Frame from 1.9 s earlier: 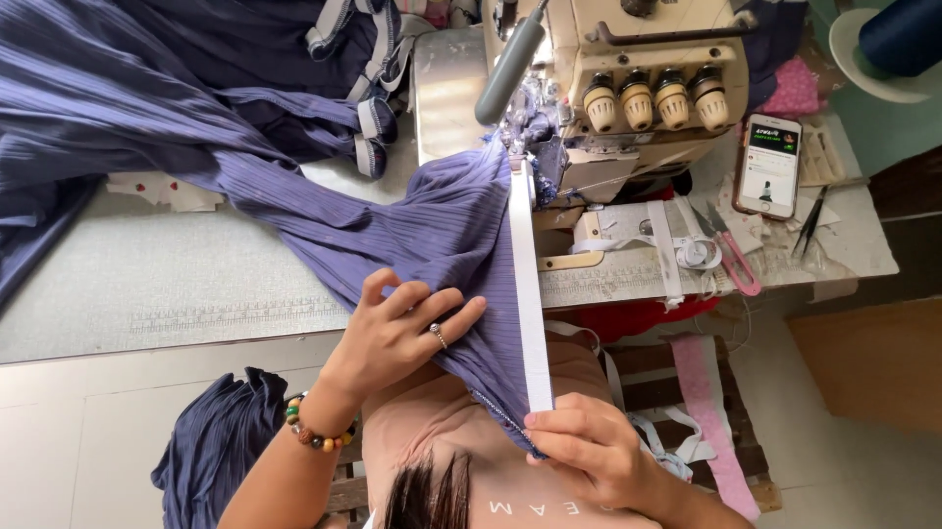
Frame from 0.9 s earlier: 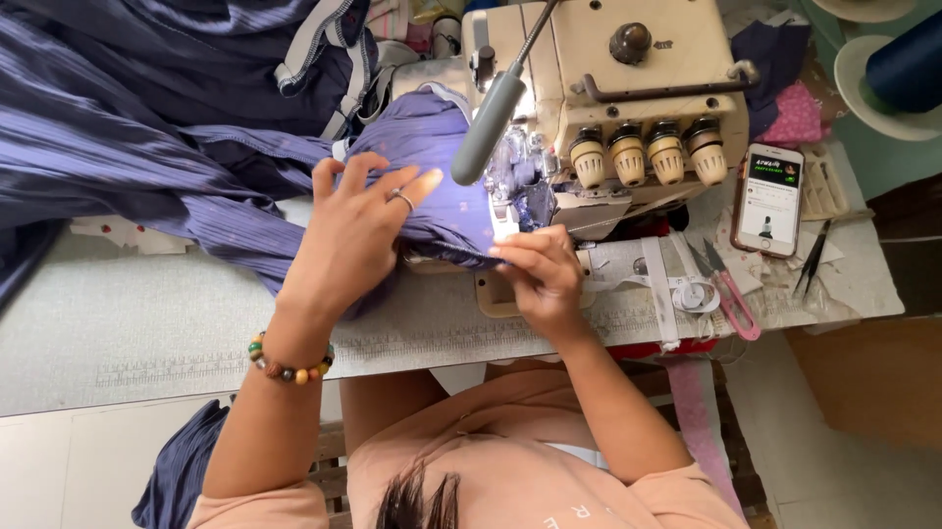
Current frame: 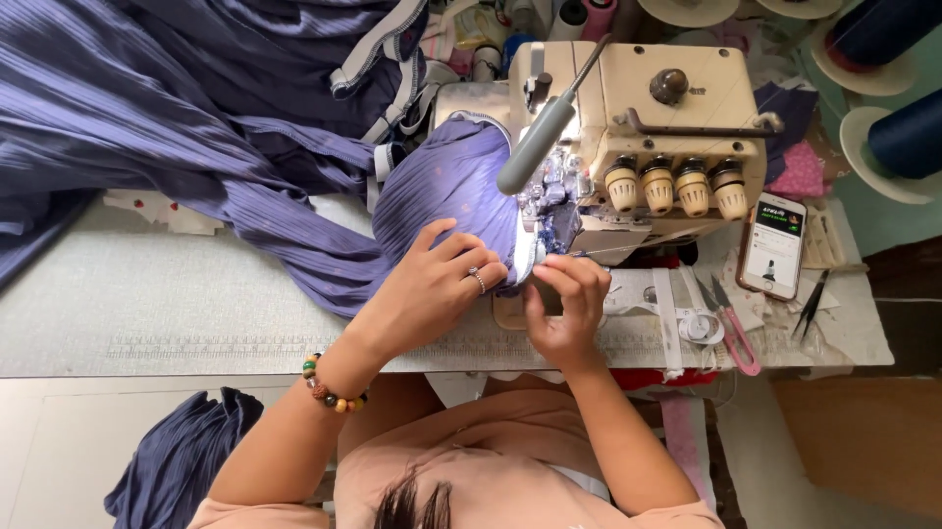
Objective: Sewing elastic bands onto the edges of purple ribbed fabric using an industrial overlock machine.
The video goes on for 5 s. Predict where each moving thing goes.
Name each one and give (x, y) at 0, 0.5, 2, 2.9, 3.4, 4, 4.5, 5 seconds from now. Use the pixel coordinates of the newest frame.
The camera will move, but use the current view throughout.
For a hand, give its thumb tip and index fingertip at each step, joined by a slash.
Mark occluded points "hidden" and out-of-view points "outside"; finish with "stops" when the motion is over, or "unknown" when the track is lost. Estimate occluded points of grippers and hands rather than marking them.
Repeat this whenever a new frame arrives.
purple ribbed garment: (368, 250) (369, 244) (352, 212) (403, 296) (309, 310) hidden hidden hidden
white elastic band: (523, 256) (523, 236) (469, 88) (486, 323) (483, 364) hidden hidden hidden
white elastic band: hidden hidden hidden hidden hidden hidden (667, 474) (603, 428)
left hand: (485, 277)/(497, 274) (491, 278)/(502, 279) (480, 188)/(480, 194) (415, 366)/(395, 236) (82, 306)/(51, 238) (173, 325)/(200, 304) (353, 426)/(374, 366) (565, 438)/(575, 415)
right hand: (525, 285)/(536, 270) (522, 263)/(513, 261) (522, 248)/(523, 239) (664, 345)/(643, 315) (602, 376)/(588, 363) (595, 409)/(581, 391) (656, 473)/(672, 466) (604, 433)/(614, 429)

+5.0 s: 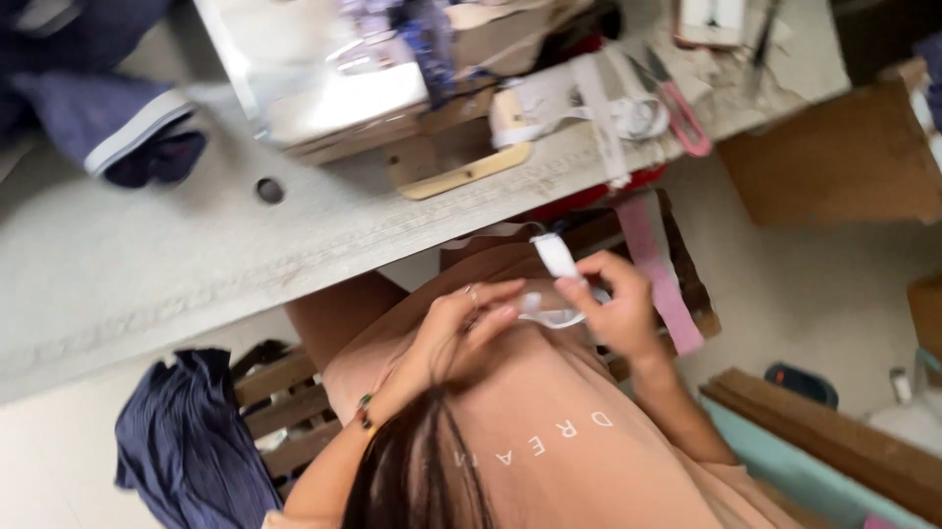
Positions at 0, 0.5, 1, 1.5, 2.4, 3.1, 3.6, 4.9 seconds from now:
purple ribbed garment: hidden hidden hidden hidden hidden hidden (161, 478) (330, 395)
white elastic band: (556, 279) (382, 320) (363, 343) (369, 319) (361, 318) (292, 371) (334, 367) (447, 319)
left hand: (515, 310)/(521, 280) (379, 322)/(389, 315) (283, 400)/(299, 414) (291, 360)/(288, 346) (284, 380)/(283, 369) (281, 382)/(274, 372) (213, 393)/(219, 390) (297, 376)/(284, 374)
right hand: (560, 280)/(569, 273) (384, 337)/(380, 301) (431, 280)/(444, 276) (442, 287)/(437, 269) (431, 265)/(434, 255) (296, 370)/(297, 365) (318, 365)/(323, 361) (449, 317)/(448, 317)

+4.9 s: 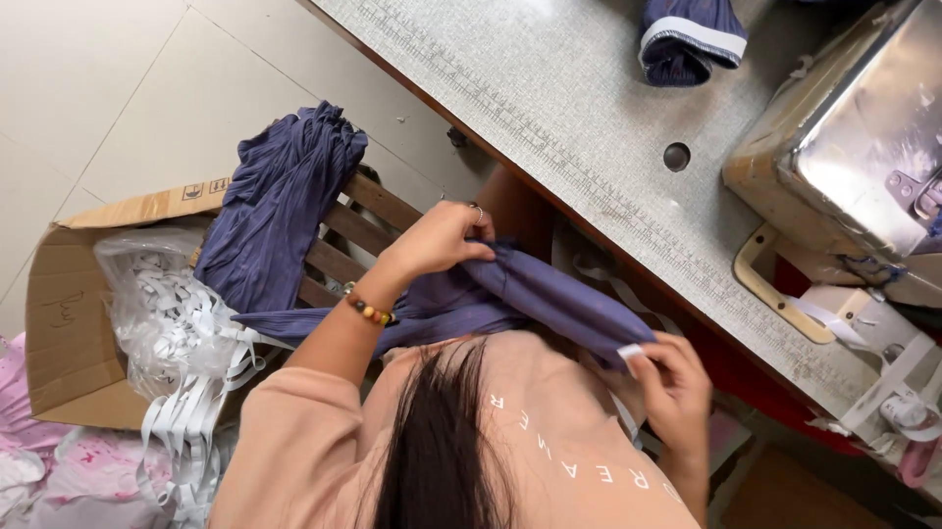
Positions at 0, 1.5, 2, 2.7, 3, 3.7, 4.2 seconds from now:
purple ribbed garment: (493, 294) (507, 287) (495, 286) (501, 299) (522, 300) (467, 289) (527, 265)
white elastic band: (630, 354) (612, 312) (574, 298) (579, 264) (582, 265) (597, 295) (627, 310)
left hand: (492, 256)/(485, 245) (535, 232)/(531, 243) (509, 231)/(494, 236) (548, 265)/(552, 259) (553, 271)/(559, 260) (572, 283)/(575, 265) (603, 306)/(613, 301)
right hand: (634, 356)/(631, 354) (618, 308)/(621, 308) (573, 304)/(568, 307) (577, 272)/(568, 269) (582, 276)/(573, 271) (560, 309)/(584, 274) (617, 308)/(616, 277)

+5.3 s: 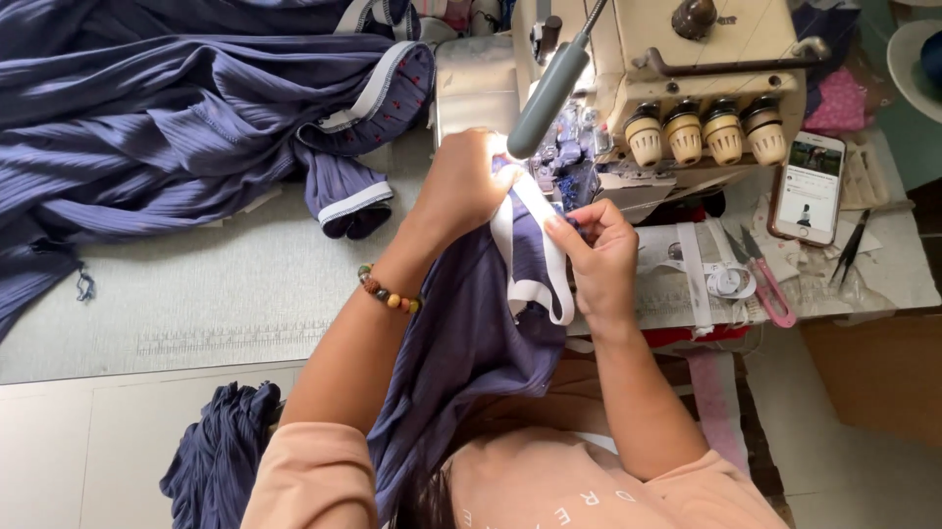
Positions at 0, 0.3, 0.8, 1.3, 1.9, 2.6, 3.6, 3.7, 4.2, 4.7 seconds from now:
purple ribbed garment: (464, 338) (476, 315) (484, 310) (440, 301) (452, 325) (406, 361) (261, 282) (253, 278) (284, 286) (270, 279)
white elastic band: (542, 235) (535, 237) (535, 229) (519, 223) (523, 224) (516, 260) (476, 249) (481, 245) (506, 243) (516, 271)
left hand: (512, 168)/(503, 175) (505, 146)/(502, 143) (507, 135)/(517, 134) (498, 315)/(498, 294) (455, 501)/(453, 407) (239, 474)/(239, 457) (399, 342)/(413, 308) (449, 357)/(415, 315) (425, 368)/(411, 381) (520, 349)/(522, 345)
right hand: (547, 218)/(566, 219) (551, 205)/(575, 213) (551, 203)/(577, 207) (579, 253)/(616, 245) (554, 289)/(541, 256) (556, 346)/(553, 359) (439, 333)/(439, 313) (461, 315)/(449, 301) (526, 307)/(516, 298) (577, 341)/(518, 338)

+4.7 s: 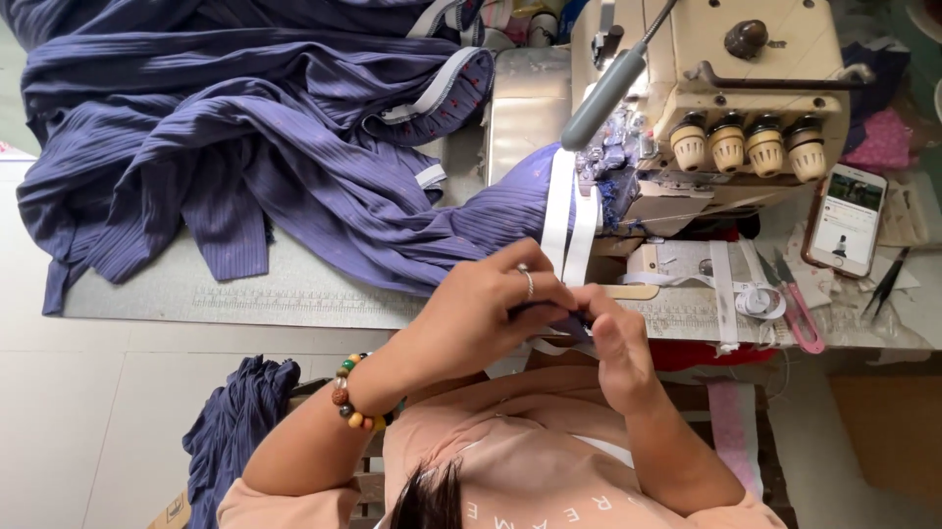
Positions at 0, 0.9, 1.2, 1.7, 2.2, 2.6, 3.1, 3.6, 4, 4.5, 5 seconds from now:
purple ribbed garment: (361, 206) (372, 199) (372, 198) (367, 313) (353, 305) (354, 255) (388, 242) (392, 198) (431, 215) (349, 263) (354, 295)
white elastic band: (571, 228) (593, 227) (577, 248) (465, 349) (464, 327) (569, 268) (598, 261) (586, 208) (554, 160) (524, 253) (533, 313)
left hand: (561, 311)/(564, 307) (556, 303)/(536, 298) (522, 351)/(521, 355) (321, 528)/outside (296, 470)/(310, 484) (554, 247)/(565, 247) (544, 245)/(557, 234) (545, 155)/(530, 159) (495, 142)/(490, 138) (460, 375)/(467, 363) (470, 406)/(470, 406)
right hand: (613, 315)/(554, 314) (578, 299)/(562, 315) (513, 368)/(545, 300) (556, 310)/(533, 312) (525, 276)/(512, 276) (554, 341)/(548, 347) (589, 370)/(590, 370) (575, 263)/(580, 269) (584, 209)/(593, 215) (486, 389)/(469, 342) (518, 352)/(551, 318)

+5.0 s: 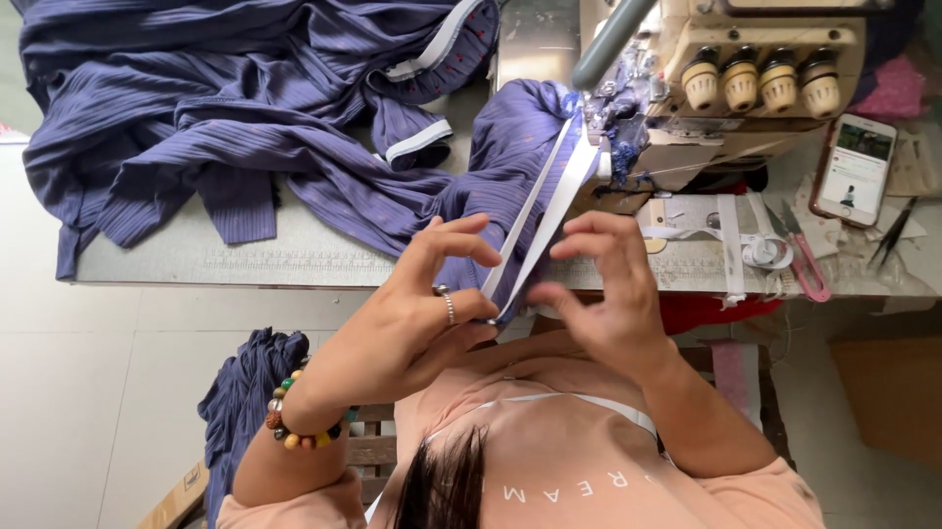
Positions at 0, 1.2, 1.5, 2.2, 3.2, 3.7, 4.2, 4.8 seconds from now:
purple ribbed garment: (375, 198) (322, 234) (319, 246) (354, 221) (416, 231) (420, 228) (420, 212) (380, 172)
white elastic band: (551, 213) (517, 227) (504, 241) (545, 208) (605, 273) (616, 260) (610, 242) (600, 169)
left hand: (486, 327)/(486, 328) (456, 340)/(460, 333) (456, 336)/(452, 320) (482, 333)/(497, 320) (515, 278)/(534, 279) (536, 264)/(554, 270) (543, 258)/(548, 266) (519, 144)/(529, 149)
right hand: (529, 289)/(562, 251) (524, 265)/(519, 258) (558, 305)/(563, 291) (486, 341)/(479, 303) (604, 429)/(587, 424) (617, 409)/(622, 405) (613, 370)/(608, 367) (592, 237)/(594, 236)

